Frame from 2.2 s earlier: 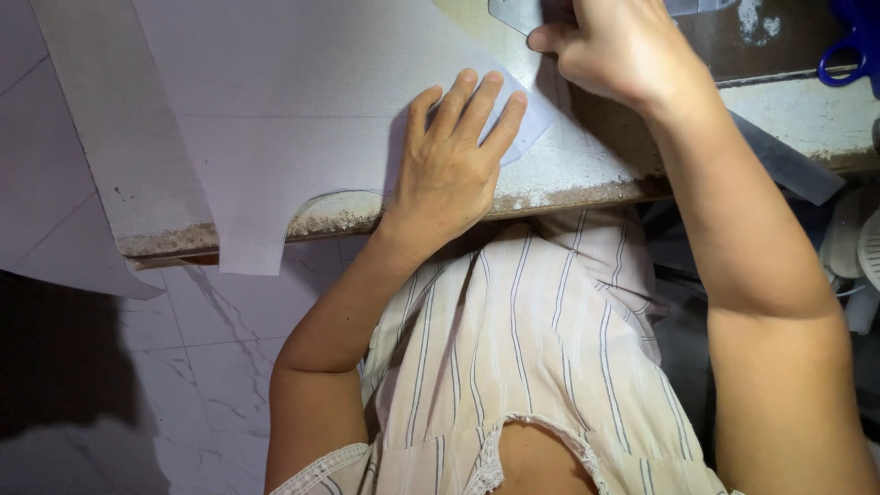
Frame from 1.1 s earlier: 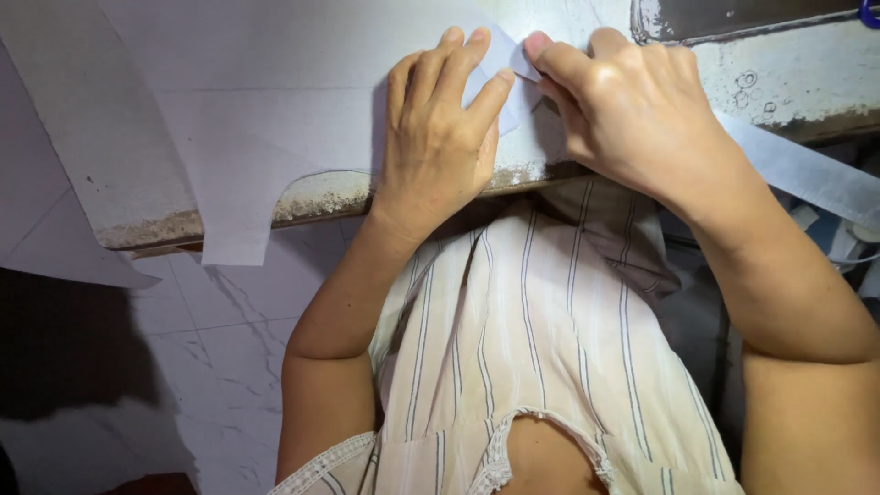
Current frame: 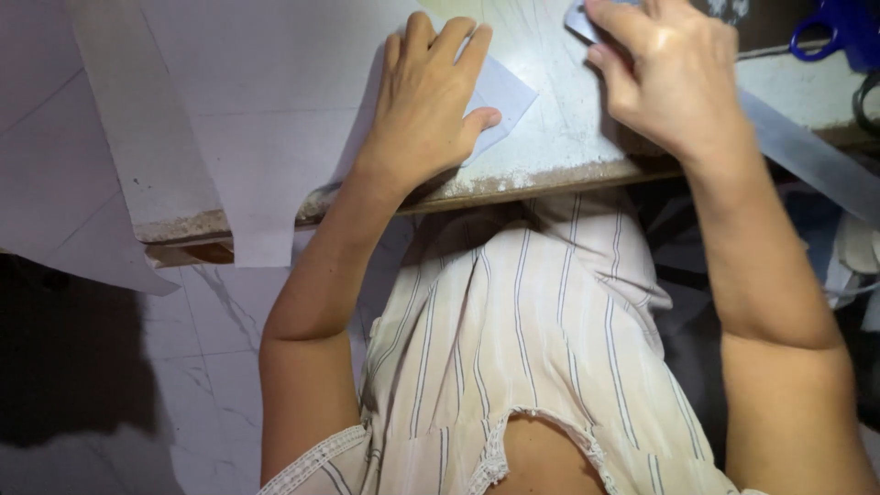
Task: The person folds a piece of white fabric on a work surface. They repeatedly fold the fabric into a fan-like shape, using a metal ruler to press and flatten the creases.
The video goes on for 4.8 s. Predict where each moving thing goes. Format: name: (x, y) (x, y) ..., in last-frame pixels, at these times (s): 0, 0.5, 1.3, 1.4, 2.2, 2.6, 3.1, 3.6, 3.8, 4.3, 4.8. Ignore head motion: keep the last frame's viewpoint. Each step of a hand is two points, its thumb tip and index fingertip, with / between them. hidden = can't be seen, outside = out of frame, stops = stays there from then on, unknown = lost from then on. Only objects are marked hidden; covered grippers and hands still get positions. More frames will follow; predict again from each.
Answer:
white fabric piece: (316, 83) (287, 93) (330, 80) (326, 82) (320, 81) (334, 71) (338, 64) (332, 67) (331, 68) (326, 71) (323, 75)
metal ruler: (743, 113) (701, 89) stops
left hand: (496, 115)/(482, 38) (482, 44)/(457, 53) (513, 102)/(504, 51) (515, 101)/(492, 67) (506, 89)/(476, 82) (508, 80)/(476, 80) (511, 81)/(479, 79) (505, 73)/(476, 79) (505, 76)/(474, 81) (504, 79)/(475, 78) (499, 83)/(476, 81)
right hand: (587, 62)/(584, 21) (556, 124)/(518, 143) (512, 131)/(501, 93) (511, 129)/(500, 90) (517, 116)/(506, 82) (537, 111)/(556, 76) (539, 97)/(548, 68) (538, 92)/(543, 81) (539, 89)/(542, 83) (539, 89)/(546, 91) (537, 90)/(546, 96)

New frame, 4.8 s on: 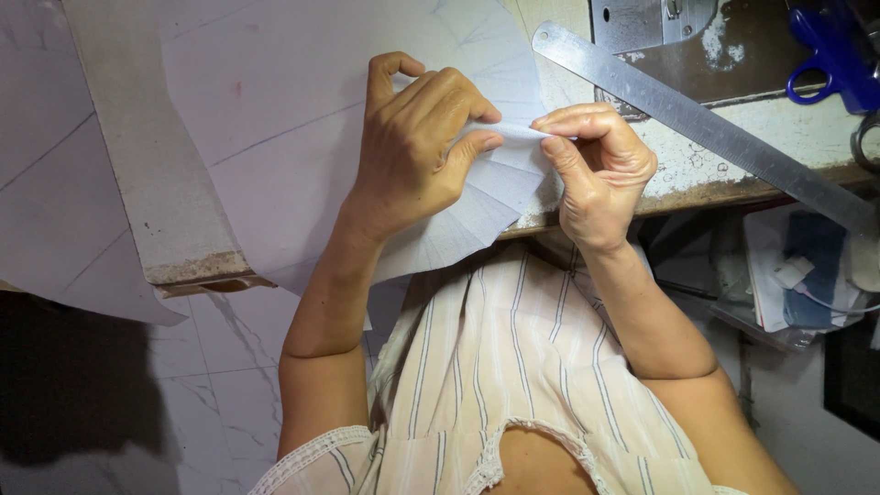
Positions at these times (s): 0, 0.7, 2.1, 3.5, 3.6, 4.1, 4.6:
white fabric piece: (333, 121) (350, 118) (313, 112) (336, 123) (336, 124) (333, 128) (340, 133)
metal ruler: (708, 127) (708, 127) (708, 127) (697, 130) (698, 142) (686, 222) (690, 229)
left hand: (507, 125)/(485, 126) (503, 115)/(485, 141) (448, 98)/(457, 113) (495, 177)/(511, 155) (497, 179)/(511, 156) (500, 181)/(507, 162) (499, 183)/(505, 162)
right hand: (545, 130)/(554, 135) (537, 130)/(540, 131) (509, 160)/(517, 150) (584, 86)/(608, 66) (592, 94)/(604, 74) (549, 159)/(533, 117) (579, 189)/(542, 136)

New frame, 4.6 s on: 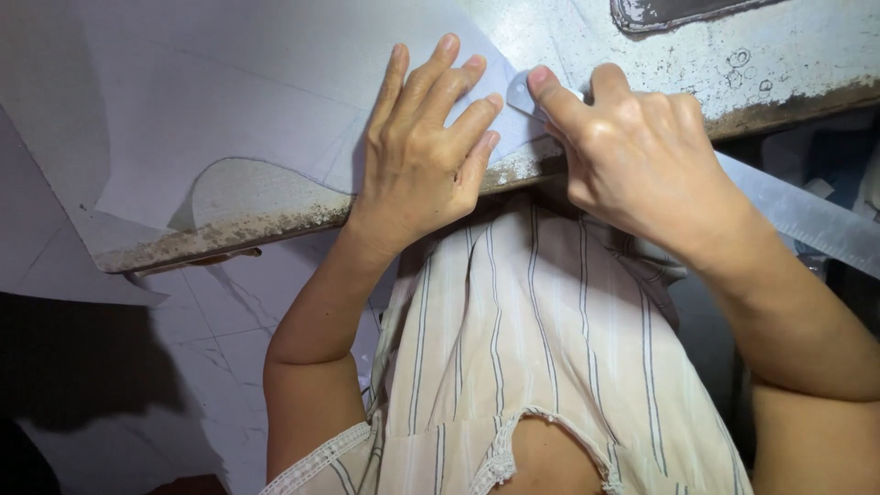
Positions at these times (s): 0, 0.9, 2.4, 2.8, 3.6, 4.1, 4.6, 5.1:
white fabric piece: (289, 83) (273, 73) (292, 44) (304, 40) (288, 65) (290, 67) (287, 63) (285, 61)
metal ruler: (722, 176) (759, 18) (777, 15) stops
left hand: (491, 133)/(496, 105) (497, 132)/(483, 30) (534, 91)/outside (539, 100)/outside (518, 66)/(497, 10) (522, 46)/(495, 25) stops
right hand: (586, 134)/(541, 68) outside (544, 109)/(547, 17) (534, 105)/(556, 0) (537, 102)/(537, 19) (555, 92)/(563, 44) (568, 65)/(577, 23) (570, 56)/(576, 35)

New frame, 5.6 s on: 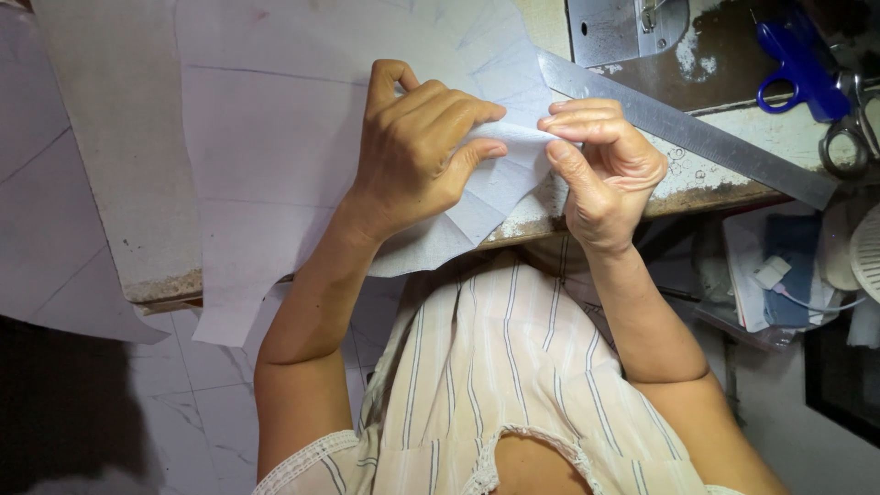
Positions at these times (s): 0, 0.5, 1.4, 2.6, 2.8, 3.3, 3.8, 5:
white fabric piece: (337, 135) (340, 134) (118, 173) (313, 122) (316, 121) (320, 127) (318, 128) (328, 141)
metal ruler: (671, 124) (671, 124) (671, 124) (671, 124) (671, 124) (671, 124) (675, 123) (685, 249)
left hand: (518, 136)/(494, 120) (509, 131)/(491, 134) (385, 135)/(351, 171) (470, 146)/(469, 140) (463, 157)/(474, 138) (436, 161)/(489, 151) (451, 167)/(486, 154) (460, 170)/(475, 160)
right hand: (549, 138)/(554, 135) (546, 142)/(552, 139) (446, 151)/(433, 146) (541, 191)/(507, 162) (540, 192)/(508, 162) (581, 115)/(583, 119) (570, 85)/(581, 76) (565, 210)/(534, 155)

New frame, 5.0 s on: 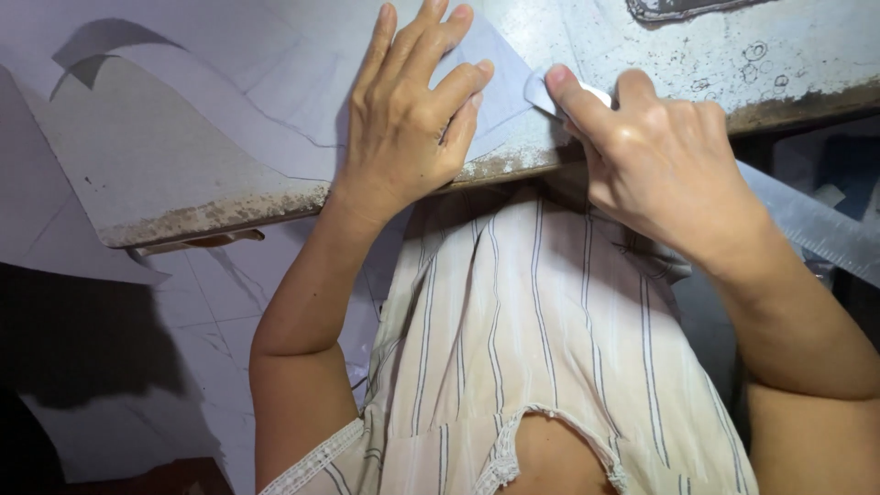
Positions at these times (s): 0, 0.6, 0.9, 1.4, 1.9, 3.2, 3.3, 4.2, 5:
white fabric piece: (296, 55) (261, 25) (211, 20) (200, 13) (333, 34) (305, 54) (304, 55) (299, 69) (299, 69)
metal ruler: (743, 190) (761, 25) (755, 17) stops
left hand: (464, 91)/(483, 77) (472, 70)/outside outside (434, 59)/(445, 83) (481, 65)/(476, 75) (532, 59)/outside (532, 52)/outside (543, 26)/(502, 19) (538, 16)/(507, 27)
right hand: (593, 140)/(559, 69) outside (602, 70)/(583, 67) (671, 71)/(555, 44) (612, 73)/(576, 3) (585, 93)/outside (584, 91)/outside (593, 78)/(574, 12) (577, 80)/(555, 25)

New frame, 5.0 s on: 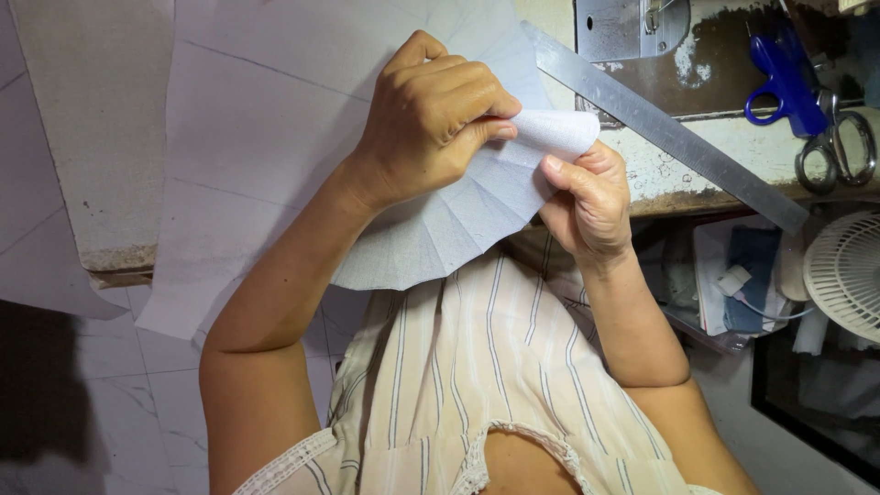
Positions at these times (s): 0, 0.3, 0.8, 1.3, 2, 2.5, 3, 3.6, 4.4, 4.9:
white fabric piece: (330, 131) (330, 130) (343, 128) (347, 129) (345, 126) (322, 129) (333, 140) (323, 145) (272, 110) (291, 123)
left hand: (522, 116)/(500, 120) (523, 112)/(500, 123) (523, 110)/(496, 130) (525, 112)/(495, 132) (527, 115)/(497, 132) (511, 103)/(483, 113) (509, 124)/(487, 124) (488, 128)/(476, 122) (439, 128)/(441, 128) (445, 141)/(462, 145)
right hand: (547, 163)/(531, 122) (546, 163)/(531, 121) (577, 150)/(610, 110) (561, 140)/(570, 123) (562, 134)/(562, 139) (586, 115)/(558, 123) (556, 124)/(555, 141) (552, 118)/(551, 136) (501, 162)/(508, 180) (512, 156)/(520, 169)

